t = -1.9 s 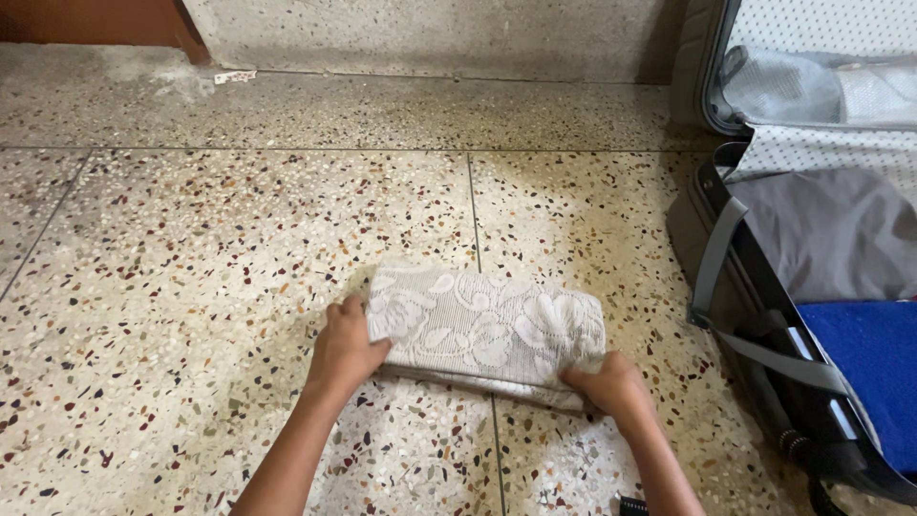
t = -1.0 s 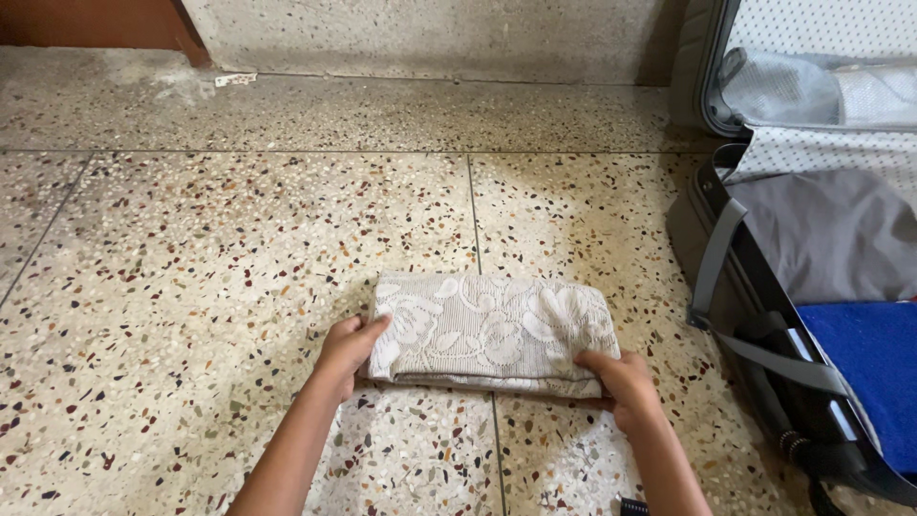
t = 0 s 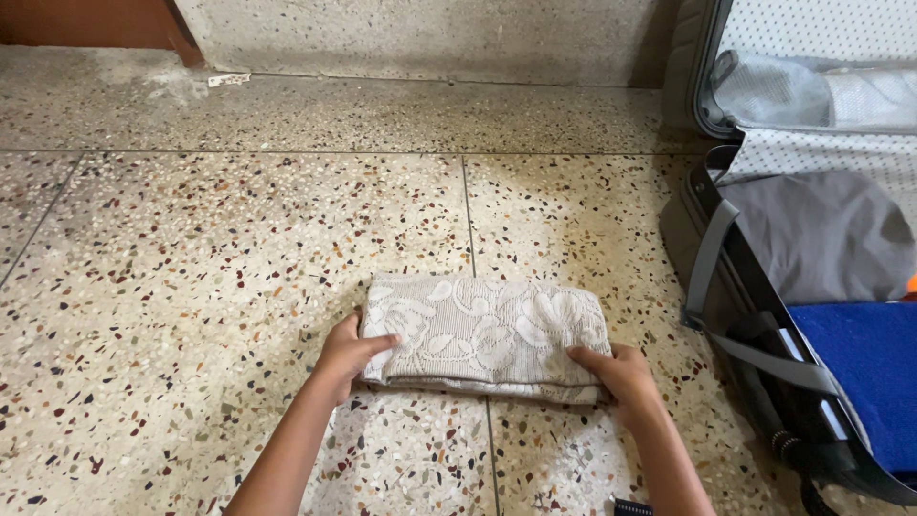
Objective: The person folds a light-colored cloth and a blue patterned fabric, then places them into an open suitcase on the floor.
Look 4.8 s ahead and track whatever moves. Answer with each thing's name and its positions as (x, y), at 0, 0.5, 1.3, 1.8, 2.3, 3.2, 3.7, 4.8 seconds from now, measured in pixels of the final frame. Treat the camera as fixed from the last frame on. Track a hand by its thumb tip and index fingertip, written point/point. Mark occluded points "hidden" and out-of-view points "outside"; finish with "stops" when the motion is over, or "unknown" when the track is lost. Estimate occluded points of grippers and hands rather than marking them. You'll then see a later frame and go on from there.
folded light lace-patterned cloth: (483, 335) (515, 322) outside (908, 267) (908, 250) (912, 234) (879, 231) outside
left hand: (395, 340)/(384, 323) (407, 313)/(406, 298) (787, 270)/(755, 242) (810, 234)/(760, 227) (778, 245)/(804, 183) (866, 295)/(843, 260) (806, 298)/(811, 260) (857, 315)/(822, 200)
right hand: (575, 350)/(579, 361) (607, 334)/(601, 330) outside outside outside outside (903, 295)/(898, 268) outside

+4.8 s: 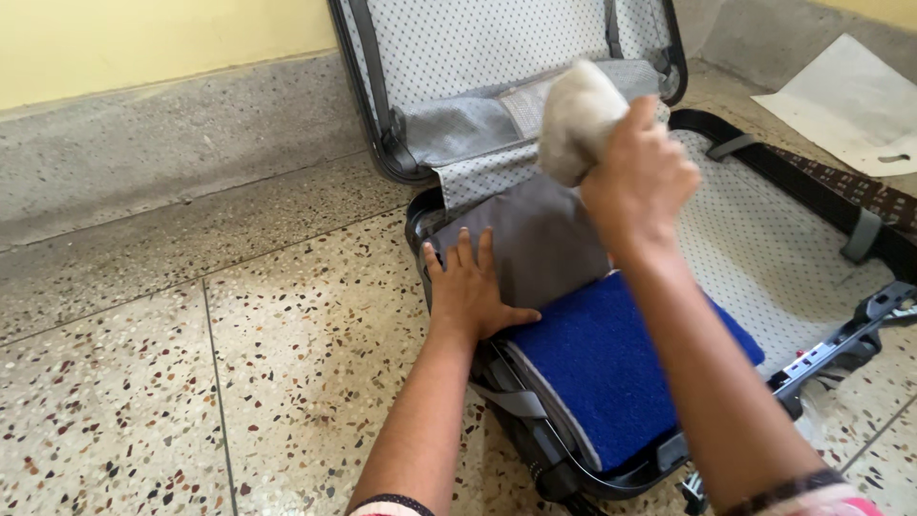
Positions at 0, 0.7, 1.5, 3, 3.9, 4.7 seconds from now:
folded light lace-patterned cloth: (585, 122) (541, 240) (516, 247) (510, 254) (355, 407) hidden
left hand: (538, 321)/(479, 226) (533, 336)/(499, 221) (517, 333)/(497, 256) (141, 448)/(158, 364) outside outside
right hand: (612, 170)/(647, 124) (499, 290)/(504, 236) (508, 308)/(532, 241) (492, 306)/(517, 294) outside outside

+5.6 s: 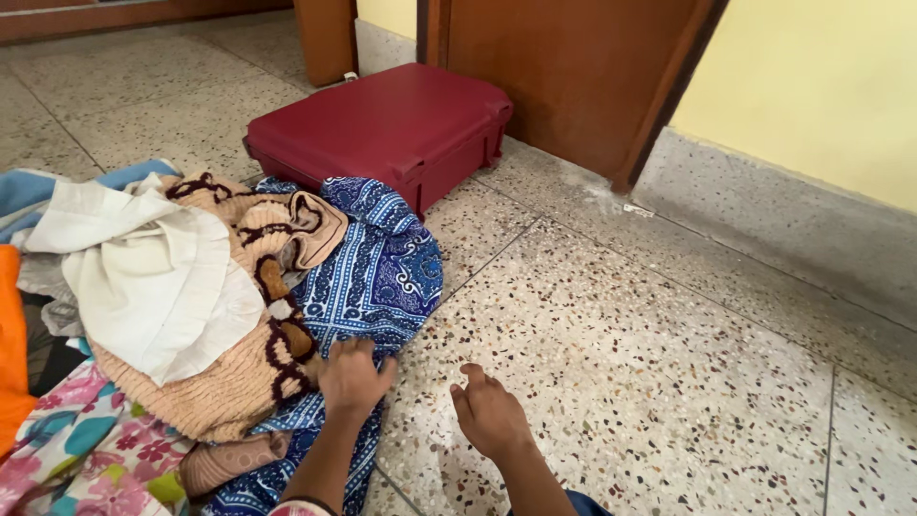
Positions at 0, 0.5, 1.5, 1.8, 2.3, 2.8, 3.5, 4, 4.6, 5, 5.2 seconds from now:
blue patterned fabric: (365, 294) (365, 294) (365, 294) (365, 294) (365, 294) (375, 294) (460, 288) (463, 300) (454, 329) stops
white ruffled cloth: (150, 280) (150, 280) (150, 280) (150, 280) (150, 280) (150, 280) (150, 280) (150, 280) (226, 279) (197, 265) (221, 281)
peach knitted cloth with brown flowers: (258, 312) (258, 312) (258, 312) (258, 312) (258, 312) (258, 312) (258, 312) (370, 328) (336, 296) (306, 275) (326, 327)
pink and teal floral cloth: (89, 451) (89, 451) (89, 451) (89, 451) (89, 451) (89, 451) (89, 451) (89, 451) (282, 479) (275, 454) (226, 461)
left hand: (386, 362)/(368, 353) (287, 334)/(264, 321) (272, 337)/(234, 329) (250, 349)/(249, 345) (378, 371)/(343, 354) (380, 334)/(376, 341) (508, 340)/(506, 341) (414, 399)/(405, 360) (291, 398)/(333, 333) (287, 340)/(311, 299) (381, 405)/(377, 357)
right hand: (457, 388)/(469, 373) (449, 392)/(459, 378) (447, 391)/(458, 379) (448, 392)/(459, 379) (448, 390)/(458, 375) (442, 395)/(457, 375) (451, 376)/(452, 363) (441, 369)/(445, 392) (491, 355)/(490, 350) (556, 356)/(561, 352) (517, 352)/(526, 351)

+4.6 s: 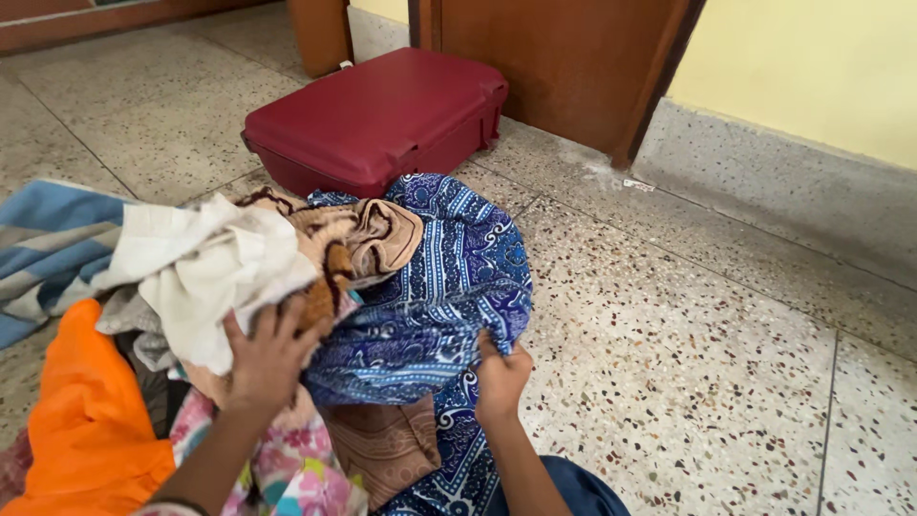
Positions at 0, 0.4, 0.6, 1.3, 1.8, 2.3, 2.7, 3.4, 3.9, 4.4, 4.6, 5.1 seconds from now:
blue patterned fabric: (437, 308) (443, 305) (445, 310) (458, 295) (464, 301) (458, 307) (468, 292) (488, 306) (498, 308) (499, 311) (506, 313) (521, 304)
white ruffled cloth: (215, 269) (186, 257) (211, 272) (211, 272) (227, 279) (143, 256) (222, 272) (222, 272) (227, 281) (205, 278) (214, 284) (218, 296)
peach knitted cloth with brown flowers: (318, 280) (290, 261) (313, 312) (313, 312) (318, 319) (234, 280) (320, 304) (320, 304) (317, 315) (295, 320) (300, 327) (314, 326)
pink and teal floral cloth: (279, 462) (273, 438) (225, 446) (225, 446) (224, 444) (261, 411) stops
left hand: (287, 383)/(325, 319) (281, 328)/(303, 287) (378, 389)/(373, 342) (451, 325)/(450, 344) (377, 376)/(364, 347) (277, 315)/(264, 306) (368, 332)/(368, 326) (452, 370)/(434, 331) (414, 397)/(406, 354) (387, 401)/(377, 339) (399, 402)/(389, 332) (430, 330)/(447, 294)
right hand: (482, 335)/(481, 331) (549, 335)/(554, 330) (510, 332)/(519, 331) (425, 368)/(430, 352) (472, 330)/(462, 348) (691, 315)/(684, 324) (420, 376)/(471, 292) (475, 351)/(474, 338) (479, 337)/(483, 323) (571, 341)/(575, 340) (560, 341)/(566, 332) (509, 360)/(520, 315)

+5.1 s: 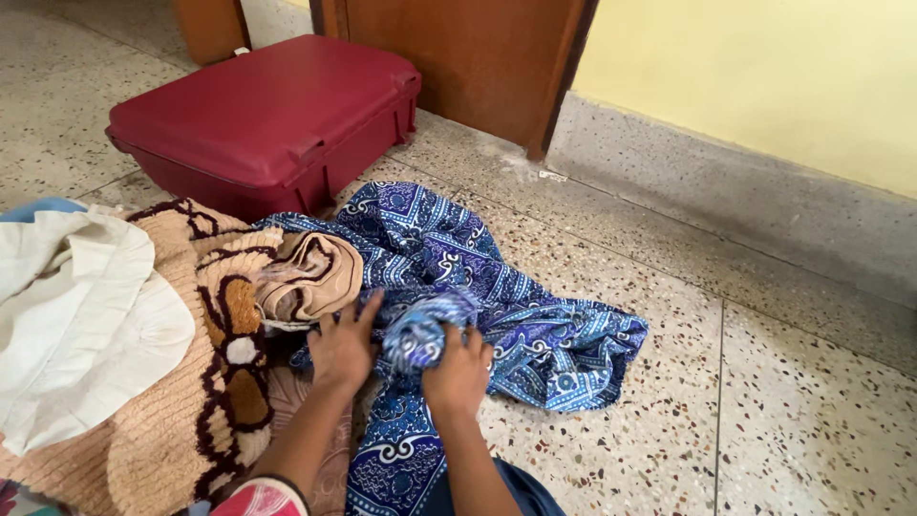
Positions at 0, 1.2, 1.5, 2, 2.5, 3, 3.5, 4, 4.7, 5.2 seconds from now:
blue patterned fabric: (451, 308) (476, 314) (506, 313) (632, 350) (672, 365) (675, 365) (670, 365) (688, 370) (701, 372) (702, 370)
left hand: (356, 343)/(373, 302) (411, 396)/(399, 400) (469, 322)/(467, 317) (631, 382)/(616, 355) (695, 433)/(670, 381) (736, 454)/(723, 428) (730, 484)/(732, 470) outside (754, 397)/(759, 379) (765, 485)/(833, 437)
right hand: (439, 369)/(449, 320) (506, 348)/(528, 369) (552, 350)/(568, 363) (713, 420)/(736, 423) (773, 494)/(843, 481) (787, 484)/(869, 449) (819, 488)/(829, 478) (868, 509)/outside (836, 496)/(837, 481) (793, 481)/(794, 461)

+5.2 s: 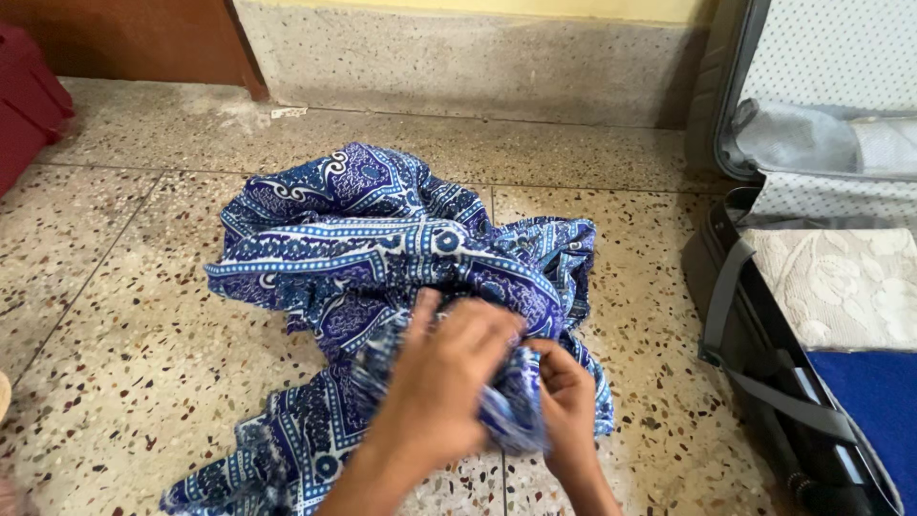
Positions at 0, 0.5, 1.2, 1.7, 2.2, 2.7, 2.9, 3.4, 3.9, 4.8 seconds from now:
left hand: (473, 396)/(513, 321) (417, 314)/(431, 303) (509, 394)/(514, 373) (378, 314)/(341, 249) (487, 360)/(482, 343) (443, 365)/(450, 360) (382, 310)/(389, 284) (485, 377)/(481, 316) (363, 289)/(375, 277) (471, 358)/(469, 325)
right hand: (516, 369)/(516, 348) (565, 347)/(545, 353) (507, 421)/(510, 344) (625, 361)/(604, 355) (535, 402)/(550, 336) (543, 353)/(548, 344) (539, 368)/(562, 344) (498, 406)/(499, 358) (504, 414)/(539, 334) (545, 361)/(552, 326)

